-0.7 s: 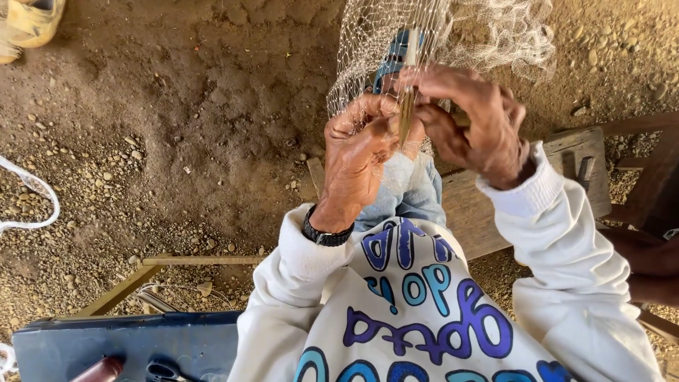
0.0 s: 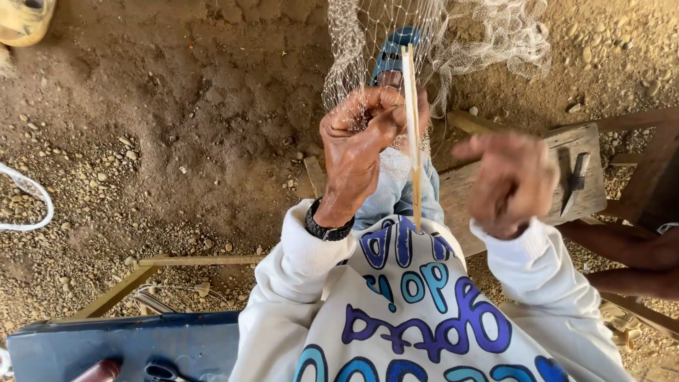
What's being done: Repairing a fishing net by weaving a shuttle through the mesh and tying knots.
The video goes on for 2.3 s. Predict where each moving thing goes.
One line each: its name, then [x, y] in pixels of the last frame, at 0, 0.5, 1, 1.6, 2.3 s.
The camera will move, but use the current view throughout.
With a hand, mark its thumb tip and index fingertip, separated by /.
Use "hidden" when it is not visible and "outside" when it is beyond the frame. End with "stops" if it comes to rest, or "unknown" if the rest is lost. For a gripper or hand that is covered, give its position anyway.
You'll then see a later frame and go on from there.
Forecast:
wooden netting shuttle with white line: [413, 136] [404, 195] [398, 250] [421, 218] [408, 209]
white mesh fishing net: [384, 51] [380, 55] [394, 62] [395, 76] [405, 82]
left hand: [398, 116]/[402, 113] [403, 113]/[401, 104] [389, 103]/[409, 99] [407, 131]/[407, 120] [412, 132]/[404, 147]
right hand: [515, 193]/[475, 167] [410, 240]/[415, 232] [437, 257]/[395, 254] [421, 228]/[405, 222] [414, 220]/[400, 216]

